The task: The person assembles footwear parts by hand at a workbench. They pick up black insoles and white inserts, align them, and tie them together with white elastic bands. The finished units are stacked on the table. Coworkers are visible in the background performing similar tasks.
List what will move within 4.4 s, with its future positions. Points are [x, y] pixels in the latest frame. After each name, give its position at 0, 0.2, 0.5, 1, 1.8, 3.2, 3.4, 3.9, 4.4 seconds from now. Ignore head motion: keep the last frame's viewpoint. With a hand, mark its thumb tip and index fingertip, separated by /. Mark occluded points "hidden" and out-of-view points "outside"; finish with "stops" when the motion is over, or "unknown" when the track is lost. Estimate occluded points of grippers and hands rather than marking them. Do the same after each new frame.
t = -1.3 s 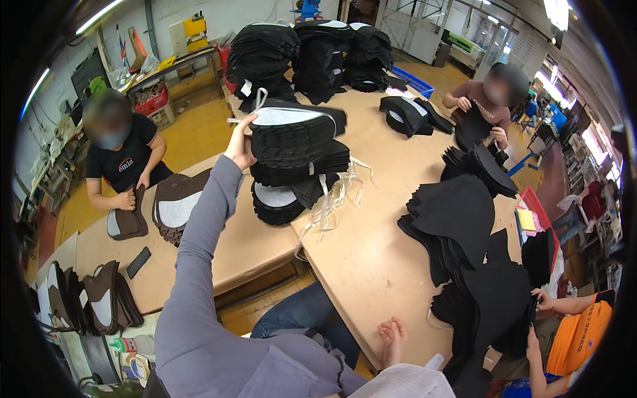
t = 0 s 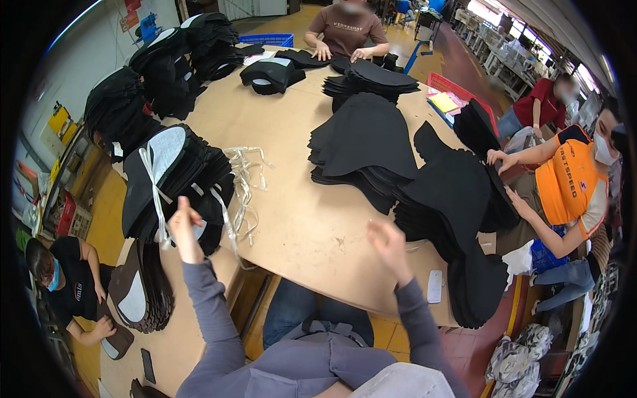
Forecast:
stack of black fabric pieces: [366, 137] [366, 137] [366, 145] [356, 144] [356, 147] [364, 149] [360, 148] [360, 143] [360, 141]
left hand: [188, 200]/[200, 217] [272, 241]/[277, 244] [330, 283]/[333, 284] [319, 216]/[331, 212] [340, 212]/[339, 204] [357, 219]/[351, 204] [356, 213]/[351, 200] [335, 232]/[336, 225] [334, 231]/[334, 225]
right hand: [370, 233]/[372, 223] [402, 144]/[418, 138] [395, 141]/[411, 134] [379, 143]/[405, 144] [373, 155]/[402, 152] [380, 152]/[407, 150] [379, 146]/[398, 139] [378, 143]/[396, 133] [377, 141]/[394, 134]

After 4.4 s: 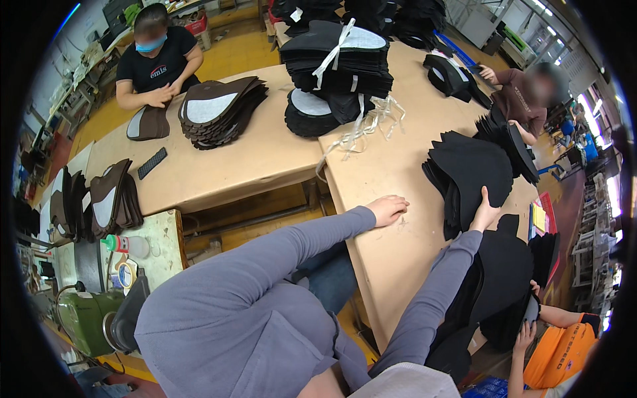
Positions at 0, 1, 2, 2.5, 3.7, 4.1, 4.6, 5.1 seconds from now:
stack of black fabric pieces: [473, 175] [467, 178] [429, 216] [405, 233] [409, 238] [415, 254] [448, 255] [411, 238]
left hand: [399, 215]/[404, 211] [396, 215]/[402, 211] [391, 207]/[406, 192] [383, 230]/[400, 204] [363, 188]/[389, 186] [394, 191]/[415, 204] [414, 261]/[425, 248] [391, 224]/[405, 210]
right hand: [484, 185]/[496, 195] [479, 191]/[485, 201] [415, 263]/[448, 271] [438, 305]/[447, 289] [389, 263]/[417, 264] [391, 275]/[421, 292] [412, 296]/[456, 315] [398, 267]/[435, 275]

